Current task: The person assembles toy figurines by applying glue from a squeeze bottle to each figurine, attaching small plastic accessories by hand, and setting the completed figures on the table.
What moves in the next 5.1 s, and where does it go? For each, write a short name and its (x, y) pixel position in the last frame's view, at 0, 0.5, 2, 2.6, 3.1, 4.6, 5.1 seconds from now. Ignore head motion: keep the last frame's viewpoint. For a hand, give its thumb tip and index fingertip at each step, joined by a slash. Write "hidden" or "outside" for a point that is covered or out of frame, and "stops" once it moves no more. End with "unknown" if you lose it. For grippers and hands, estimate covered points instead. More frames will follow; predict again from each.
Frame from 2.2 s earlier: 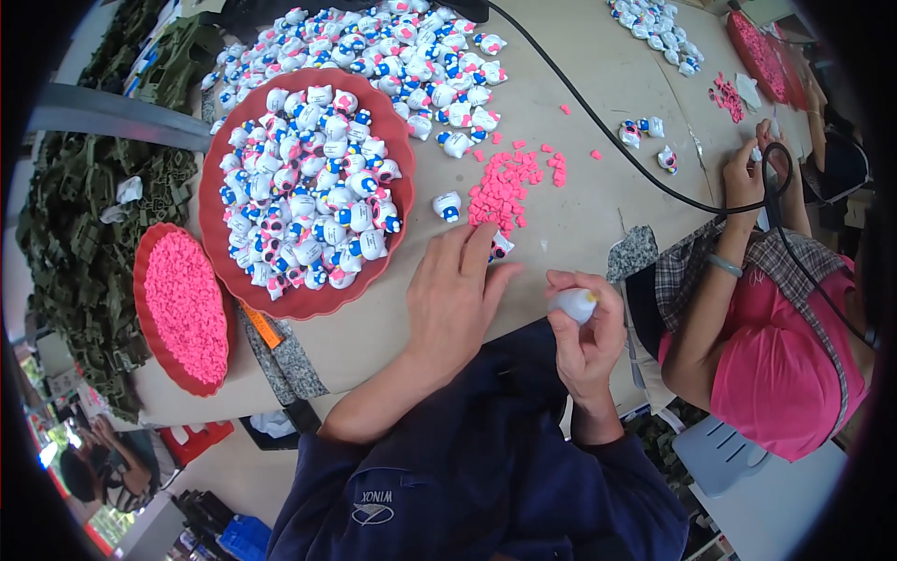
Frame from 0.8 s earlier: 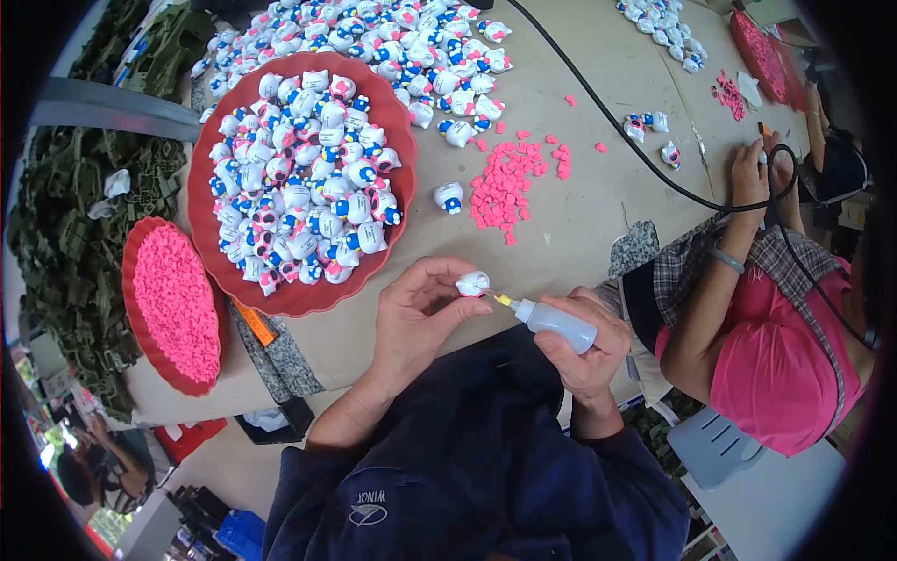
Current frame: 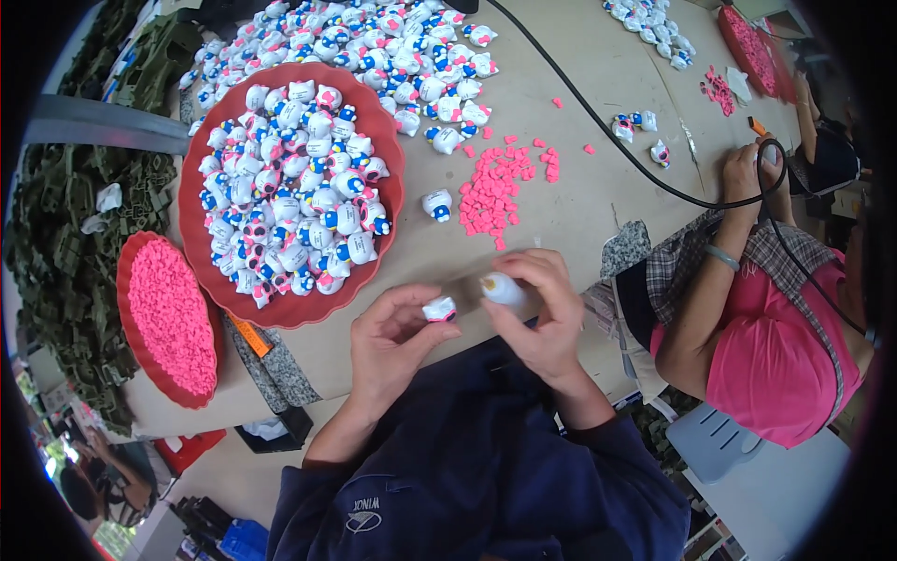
glue squeeze bottle with yellow nozzle: (503, 290) (466, 277) (466, 277) (477, 285) (554, 300) (553, 321) (462, 280)
white cat figurine with pink sunglasses: (439, 310) (440, 320) (465, 331) (323, 280) hidden hidden hidden
white cat figurine with pink sunglasses: (437, 205) (437, 205) (437, 205) (437, 205) hidden (445, 298) (424, 320)
tiny pink plastic bow: hidden hidden (475, 335) (333, 282) hidden hidden hidden
left hand: (451, 328)/(434, 290) (443, 340)/(433, 304) (469, 348)/(469, 316) (342, 288)/(318, 263) (446, 236)/(441, 197) (439, 314)/(438, 280) (420, 333)/(420, 298)
right hand: (491, 299)/(507, 265) (524, 232)/(525, 216) (483, 332)/(488, 321) (472, 295)/(476, 267) (529, 307)/(543, 274) (513, 339)/(533, 300) (457, 297)/(470, 262)

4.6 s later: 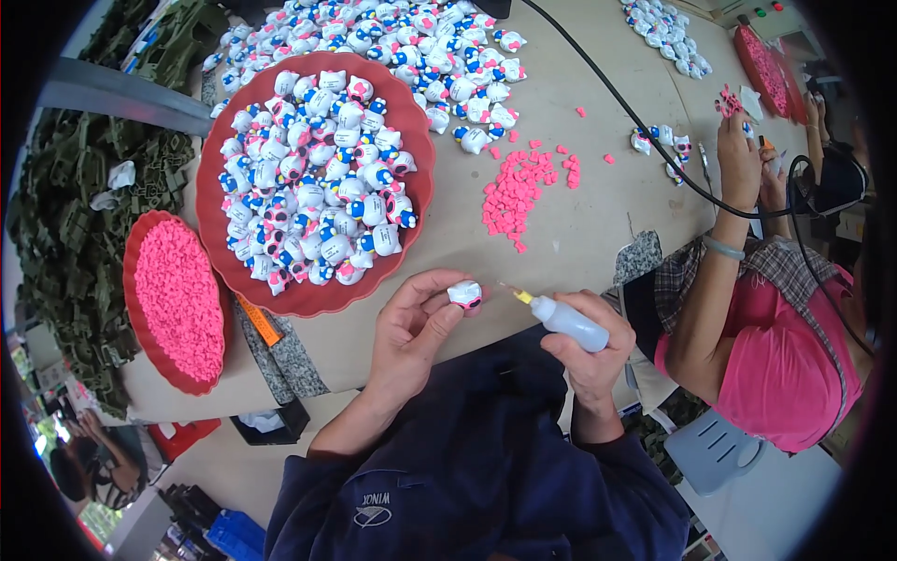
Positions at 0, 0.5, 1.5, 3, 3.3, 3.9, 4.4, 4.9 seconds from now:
glue squeeze bottle with yellow nozzle: (569, 323) (482, 278) (481, 277) (617, 316) (623, 320) (538, 297) (534, 315) (547, 358)
white cat figurine with pink sunglasses: (464, 295) (441, 316) (481, 330) hidden hidden hidden hidden hidden
white cat figurine with pink sunglasses: hidden hidden hidden hidden hidden hidden (416, 323) (455, 320)
left hand: (457, 310)/(458, 276) (436, 329)/(438, 294) (478, 349)/(474, 317) (674, 183)/(687, 141) (655, 162)/(660, 149) (476, 287)/(458, 228) (422, 332)/(410, 300) (452, 337)/(439, 310)
right hand: (528, 339)/(550, 301) (475, 295)/(491, 260) (503, 337)/(503, 321) (593, 318)/(614, 297) (601, 322)/(624, 300) (519, 307)/(536, 277) (508, 328)/(524, 293) (513, 374)/(533, 328)

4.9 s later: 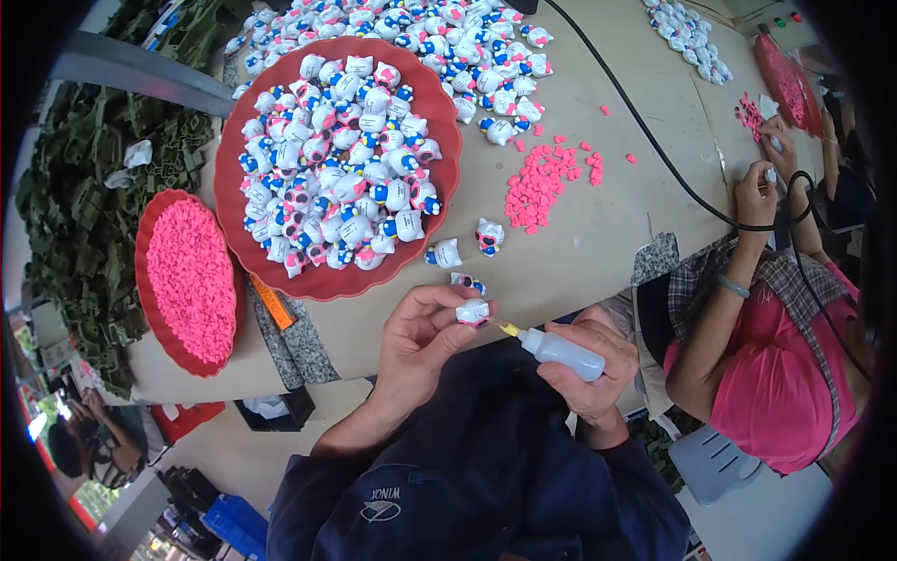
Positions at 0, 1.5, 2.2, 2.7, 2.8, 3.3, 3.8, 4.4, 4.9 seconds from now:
glue squeeze bottle with yellow nozzle: (563, 353) (514, 270) (514, 270) (514, 270) (514, 270) (514, 270) (514, 270) (517, 276) (570, 347)
white cat figurine with pink sunglasses: (472, 311) (466, 319) (499, 326) (512, 342) (509, 334) (501, 332) (496, 334) hidden hidden
white cat figurine with pink sunglasses: (467, 283) (467, 283) (467, 283) (467, 283) (467, 283) (467, 283) (467, 283) (472, 291) (476, 307)
tiny pink plastic bow: hidden hidden (520, 323) (518, 338) (517, 341) (507, 340) (496, 341) hidden hidden
left hand: (469, 328)/(457, 300) (464, 336)/(458, 303) (502, 348)/(497, 321) (500, 360)/(507, 331) (499, 353)/(505, 319) (497, 347)/(500, 318) (490, 349)/(491, 320) (471, 311)/(467, 282) (481, 322)/(476, 291)
right hand: (528, 368)/(550, 323) (551, 247)/(560, 233) (523, 333)/(529, 317) (514, 350)/(532, 331) (512, 353)/(528, 331) (514, 344)/(523, 331) (507, 342)/(515, 331) (509, 291)/(527, 258) (537, 352)/(560, 312)

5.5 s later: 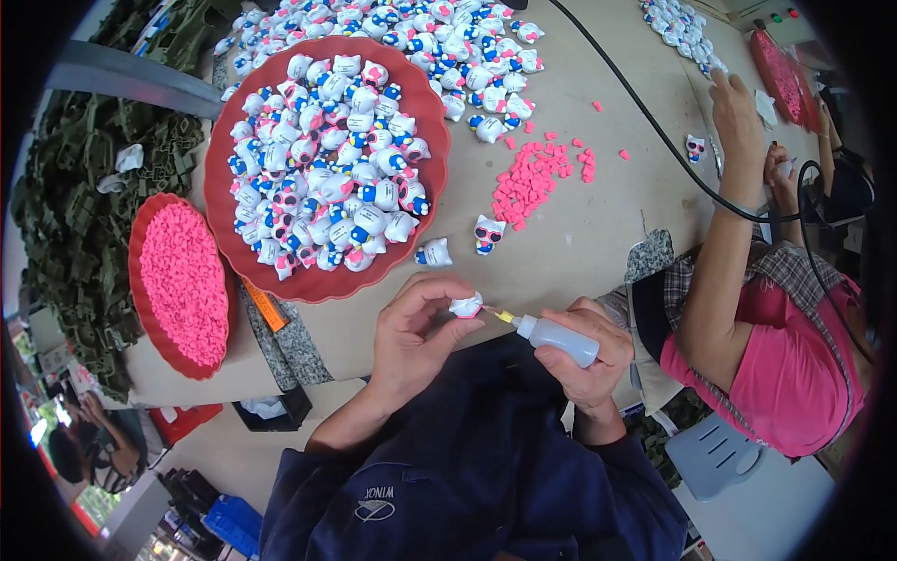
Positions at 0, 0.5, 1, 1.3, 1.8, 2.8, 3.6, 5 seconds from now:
glue squeeze bottle with yellow nozzle: (558, 339) (539, 294) (502, 267) stops
white cat figurine with pink sunglasses: (465, 306) (457, 313) (460, 311) (469, 314) (491, 321) (492, 322) (489, 316) (348, 268)
tiny pink plastic bow: hidden hidden hidden hidden hidden (498, 330) (495, 324) (352, 272)
left hand: (474, 324)/(469, 289) (469, 333)/(460, 297) (466, 333)/(462, 295) (474, 338)/(471, 298) (496, 343)/(480, 311) (491, 341)/(492, 308) (486, 336)/(493, 295) (356, 287)/(325, 260)
right hand: (526, 354)/(544, 311) (519, 301)/(536, 266) (535, 244)/(536, 227) (534, 244)/(531, 232) (517, 323)/(518, 313) (509, 330)/(512, 318) (507, 326)/(509, 310) (492, 289)/(525, 239)

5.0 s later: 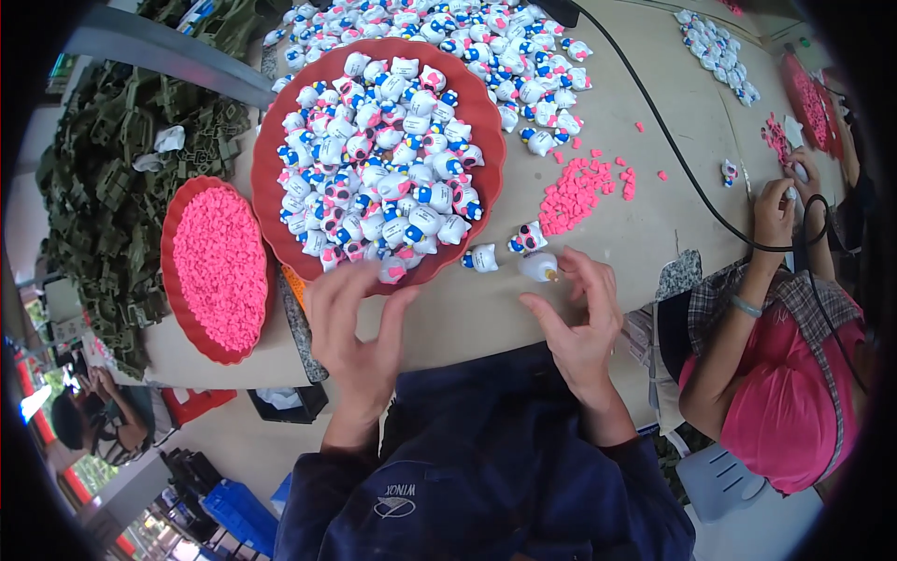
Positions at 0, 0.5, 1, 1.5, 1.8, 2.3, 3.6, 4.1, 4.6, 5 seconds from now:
glue squeeze bottle with yellow nozzle: (538, 266) (586, 311) (587, 344) (589, 342) (609, 324) (530, 274) stops
white cat figurine with pink sunglasses: (481, 258) (513, 294) (505, 296) (505, 295) (504, 297) (487, 307) (523, 325) (528, 329) (525, 318) (526, 326)
left hand: (398, 286)/(371, 258) (508, 309)/(511, 272) (502, 315)/(505, 278) (503, 314)/(504, 276) (500, 316)/(504, 280) (485, 327)/(486, 289) (522, 344)/(514, 312) (518, 347)/(520, 313) (517, 337)/(524, 299) (518, 344)/(528, 305)
right hand: (528, 297)/(565, 251) (563, 323)/(587, 296) (561, 356)/(585, 320) (567, 355)/(584, 320) (577, 341)/(594, 309) (545, 293)/(556, 266) (544, 332)/(546, 318) (540, 337)/(549, 321) (537, 335)/(543, 320) (536, 340)/(543, 328)

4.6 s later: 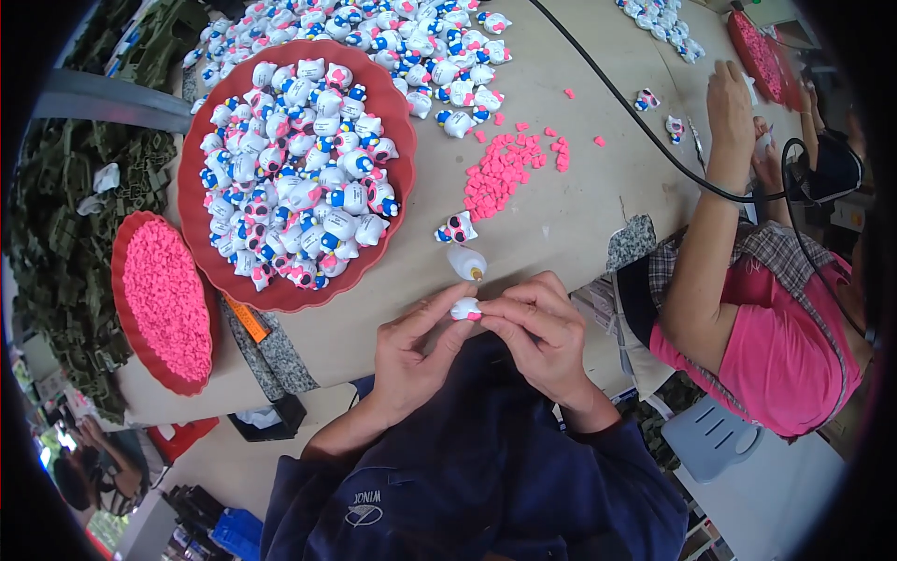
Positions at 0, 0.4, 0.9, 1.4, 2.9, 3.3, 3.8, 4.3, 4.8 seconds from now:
glue squeeze bottle with yellow nozzle: (467, 262) (467, 262) (462, 262) (554, 289) (556, 319) (565, 308) (476, 251) stops
white cat figurine with pink sunglasses: (455, 229) (455, 229) (455, 229) (463, 258) (466, 275) (462, 272) (439, 289) (454, 295) (460, 296)
left hand: (464, 328)/(466, 288) (466, 335)/(468, 294) (425, 268)/(419, 227) (455, 276)/(455, 244) (458, 290)/(465, 257) (454, 289)/(459, 255) (432, 309)/(430, 265) (457, 319)/(450, 275) (462, 321)/(457, 276)
right hand: (483, 323)/(487, 307) (483, 328)/(487, 317) (474, 284)/(487, 248) (538, 300)/(550, 262) (523, 326)/(542, 285) (535, 320)/(553, 280) (488, 268)/(496, 236) (526, 212)/(522, 200) (527, 222)/(523, 209)

